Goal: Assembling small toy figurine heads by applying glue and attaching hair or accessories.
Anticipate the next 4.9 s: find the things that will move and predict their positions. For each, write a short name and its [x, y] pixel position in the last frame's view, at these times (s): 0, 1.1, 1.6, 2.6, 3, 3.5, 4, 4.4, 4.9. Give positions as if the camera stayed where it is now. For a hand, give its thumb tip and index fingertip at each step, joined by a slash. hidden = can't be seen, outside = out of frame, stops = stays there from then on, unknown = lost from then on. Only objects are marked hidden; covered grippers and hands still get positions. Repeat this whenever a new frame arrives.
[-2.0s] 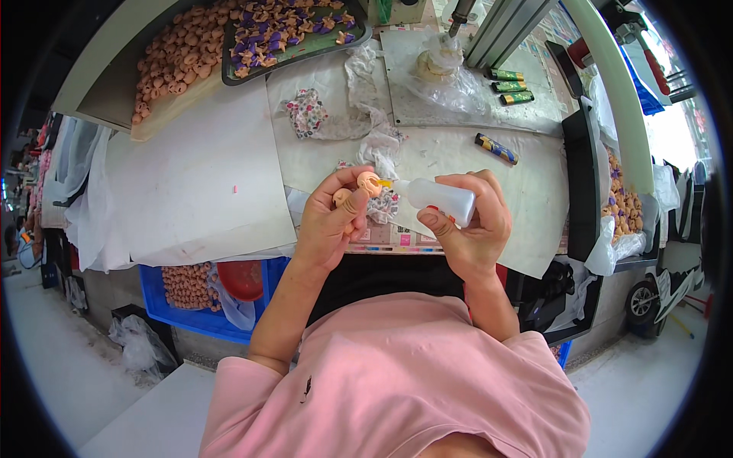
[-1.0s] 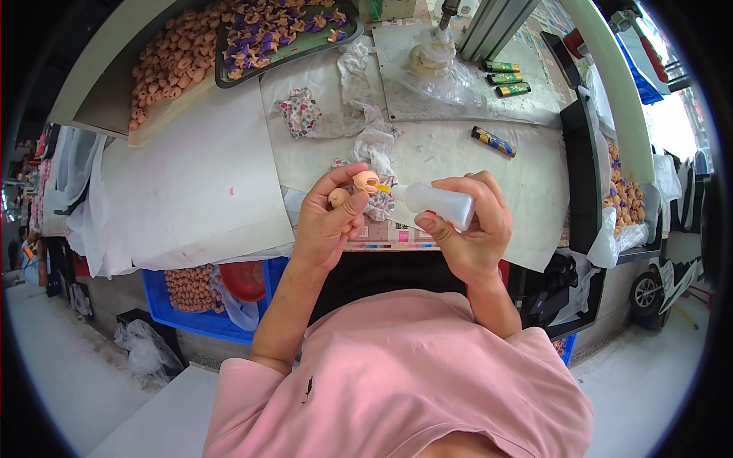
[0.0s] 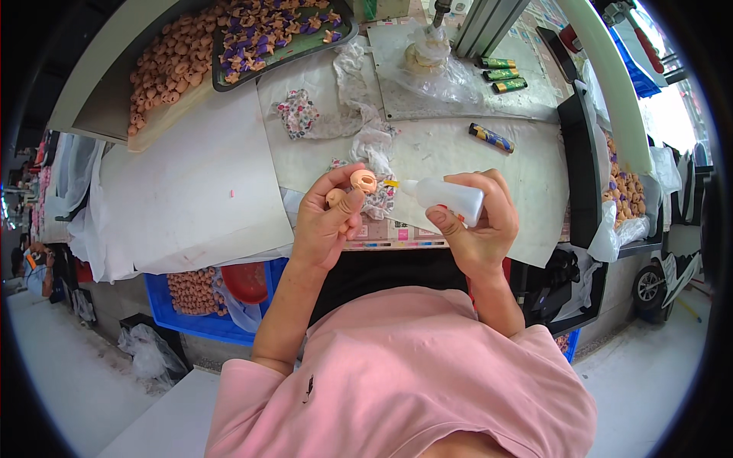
white glue bottle with yellow nozzle: [447, 198] [393, 153] stops
peach toy head: [363, 182] [262, 207] [282, 199] [368, 212] [357, 201] [340, 191] [339, 183] [346, 188] [356, 196]
peach toy head: [334, 198] hidden hidden [331, 216] [318, 206] [303, 202] [305, 200] [316, 205] [324, 210]
peach toy head: hidden [259, 261] [274, 252] hidden hidden hidden hidden hidden hidden
purple and peach toy body: hidden hidden [298, 116] [388, 200] [378, 190] [360, 187] [360, 181] [367, 185] [378, 192]
left hand: [358, 194]/[358, 167] [244, 214]/[270, 195] [268, 207]/[287, 184] [367, 219]/[363, 201] [360, 207]/[354, 193] [340, 199]/[342, 175] [344, 192]/[341, 169] [356, 199]/[351, 177] [353, 208]/[358, 179]
right hand: [422, 213]/[449, 181] [310, 23]/[307, 21] [293, 126]/[286, 115] [388, 217]/[383, 193] [380, 204]/[371, 179] [364, 197]/[355, 172] [366, 182]/[363, 164] [375, 186]/[371, 172] [383, 199]/[384, 183]

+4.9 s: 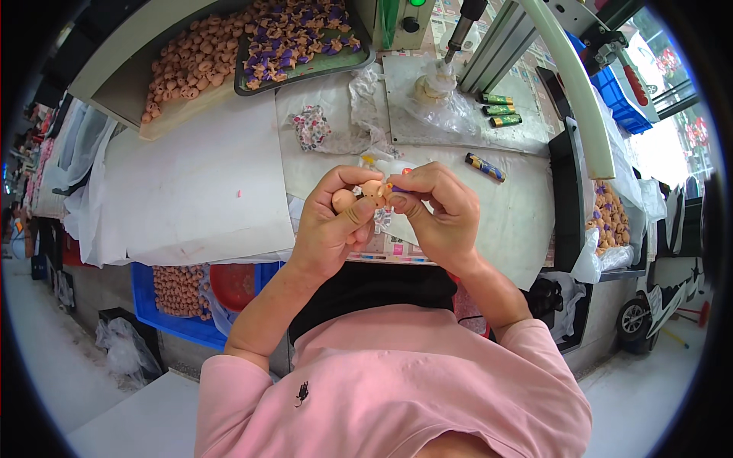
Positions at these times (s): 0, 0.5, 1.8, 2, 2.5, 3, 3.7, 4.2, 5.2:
white glue bottle with yellow nozzle: [395, 167] [395, 167] [395, 167] [395, 167] [395, 167] [395, 167] [401, 177] [459, 189] [445, 206]
peach toy head: [372, 191] [369, 201] [418, 86] [440, 80] [445, 85] [443, 85] hidden hidden hidden
peach toy head: [344, 200] [341, 211] [386, 114] [398, 103] [422, 83] [413, 84] [350, 145] [365, 183] [376, 185]
peach toy head: hidden hidden hidden hidden hidden hidden [333, 185] [348, 214] [358, 218]
purple and peach toy body: [391, 190] [389, 198] [413, 70] [437, 67] [448, 79] hidden hidden hidden hidden
assembled purple and peach figurine: hidden hidden [580, 127] [631, 212] hidden hidden hidden hidden hidden
left hand: [370, 200]/[375, 178] [370, 206]/[372, 188] [420, 83]/[420, 86] [448, 85]/[439, 80] [447, 93]/[440, 80] [434, 94]/[429, 81] [348, 150]/[368, 128] [359, 183]/[370, 161] [372, 194]/[376, 171]
right hand: [394, 197]/[397, 183] [391, 204]/[390, 186] [579, 133]/[585, 123] [630, 206]/[634, 206] [599, 69]/[606, 55] unknown

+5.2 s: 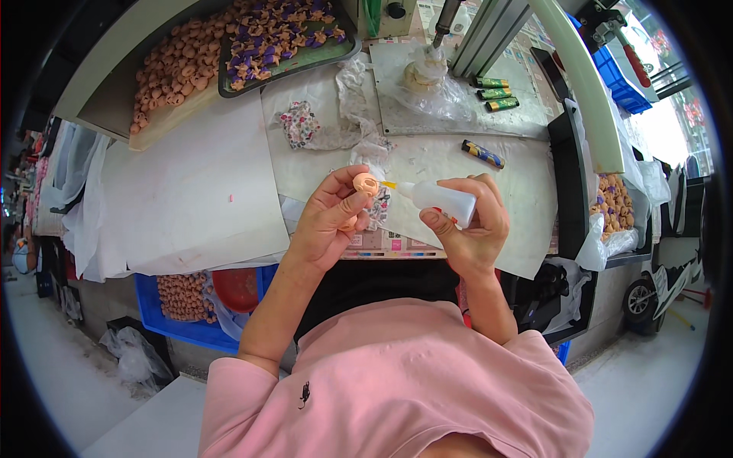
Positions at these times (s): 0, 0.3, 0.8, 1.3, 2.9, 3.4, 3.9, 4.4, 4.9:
white glue bottle with yellow nozzle: [441, 202] [444, 206] [445, 208] [426, 180] [395, 165] stops
peach toy head: [365, 185] [367, 185] [353, 182] [339, 178] [250, 198] [336, 191] [369, 202] [357, 211] [366, 222]
peach toy head: [348, 222] [348, 222] [336, 222] [322, 222] [242, 245] [323, 229] [350, 241] [336, 250] hidden
purple and peach toy body: hidden hidden hidden hidden hidden [441, 155] [425, 168] [389, 210] [386, 221]
bunch of purple toy bodies: hidden hidden hidden hidden [283, 15] [452, 178] [463, 171] stops
right hand: [415, 214]/[442, 187] [421, 217]/[447, 192] [423, 217]/[448, 193] [405, 184]/[427, 166] [269, 26]/[270, 14] [447, 163]/[447, 147] [426, 183]/[426, 165] [387, 219]/[382, 200] [388, 231]/[383, 213]

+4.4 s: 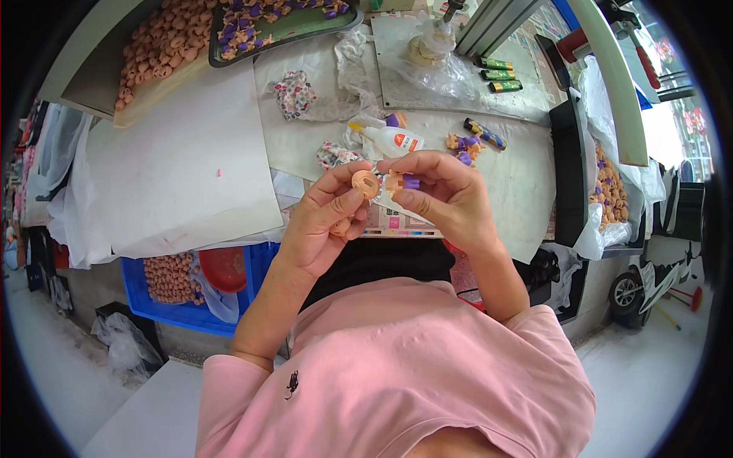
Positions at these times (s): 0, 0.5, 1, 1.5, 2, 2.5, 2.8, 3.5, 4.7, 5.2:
peach toy head: hidden hidden hidden hidden [459, 31] [454, 33] [485, 56] [548, 104] [541, 192] [486, 197]
peach toy head: [364, 184] [375, 196] [387, 209] [391, 192] [366, 173] [347, 161] [388, 97] [438, 33] [438, 54] [438, 54]
peach toy head: [340, 227] hidden hidden hidden [350, 210] [333, 194] hidden hidden hidden hidden
purple and peach toy body: hidden hidden hidden hidden [474, 33] [470, 39] [502, 62] [565, 115] [559, 202] [507, 202]
purple and peach toy body: [402, 183] [398, 196] [412, 207] [415, 185] [389, 148] [369, 132] [400, 68] [471, 31] hidden hidden
long white press lever: [614, 69] [614, 69] [614, 69] [614, 69] hidden hidden hidden hidden [634, 87] [629, 109]
left hand: [356, 190]/[366, 164] [365, 199]/[377, 177] [395, 211]/[397, 196] [394, 194]/[396, 180] [377, 165]/[385, 152] [352, 147]/[362, 137] [409, 84]/[408, 80] [465, 41]/[456, 23] unknown
right hand: [400, 194]/[395, 172] [400, 207]/[395, 186] [423, 211]/[415, 206] [436, 184]/[429, 160] unknown

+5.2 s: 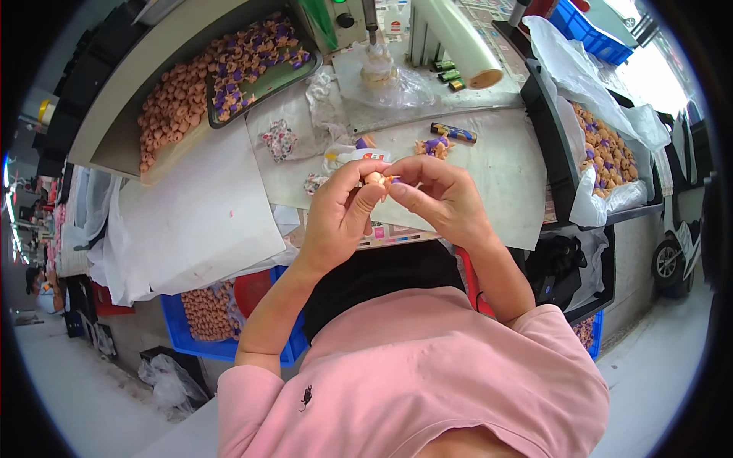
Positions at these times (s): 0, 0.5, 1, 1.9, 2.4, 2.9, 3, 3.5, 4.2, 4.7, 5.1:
white glue bottle with yellow nozzle: [364, 157] [364, 157] [364, 157] [364, 157] [364, 157] [364, 157] [364, 157] [364, 157] [365, 169] [413, 196] [400, 218]
peach toy head: [374, 182] [373, 199] [351, 195] [330, 206] hidden hidden hidden hidden hidden hidden hidden
peach toy head: hidden hidden hidden [326, 247] hidden hidden hidden [297, 196] [298, 220] [308, 214] [317, 215]
purple and peach toy body: [393, 181] hidden hidden [393, 178] [410, 189] [400, 235] [415, 236] [399, 181] [389, 182] [382, 182] [382, 182]
left hand: [385, 187]/[387, 173] [395, 212]/[380, 181] [348, 190]/[360, 200] [320, 186]/[348, 204] [143, 7]/[151, 2] unknown
right hand: [396, 185]/[391, 177] [385, 176]/[379, 208] [363, 188]/[367, 208] [387, 180]/[394, 181] [406, 205]/[411, 195] [397, 259]/[400, 242] [413, 254]/[415, 239] [403, 191]/[397, 167] [347, 182]/[348, 155] [353, 215]/[366, 189] [344, 235]/[363, 202]

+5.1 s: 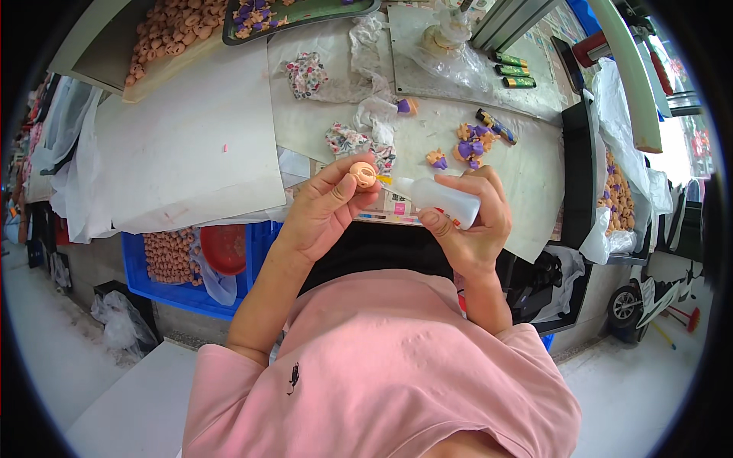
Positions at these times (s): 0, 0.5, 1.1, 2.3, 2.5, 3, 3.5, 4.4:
white glue bottle with yellow nozzle: [441, 200] [437, 195] [446, 206] [454, 182] [414, 150] [396, 156] stops
peach toy head: [362, 175] [363, 177] [367, 176] [369, 168] [366, 168] [372, 175] [371, 181] [415, 192]
purple and peach toy body: [407, 106] [407, 106] [407, 106] [407, 106] [407, 106] [406, 102] [407, 147] [414, 192]
left hand: [351, 175]/[368, 157] [352, 177]/[370, 158] [358, 180]/[370, 156] [356, 172]/[372, 151] [350, 171]/[369, 152] [356, 176]/[374, 159] [356, 179]/[377, 162] [413, 195]/[415, 178]
right hand: [414, 215]/[443, 179] [410, 209]/[439, 176] [421, 216]/[449, 186] [436, 181]/[461, 164] [412, 151]/[435, 140] [438, 110]/[431, 98] [424, 150]/[420, 135] [436, 204]/[441, 190]

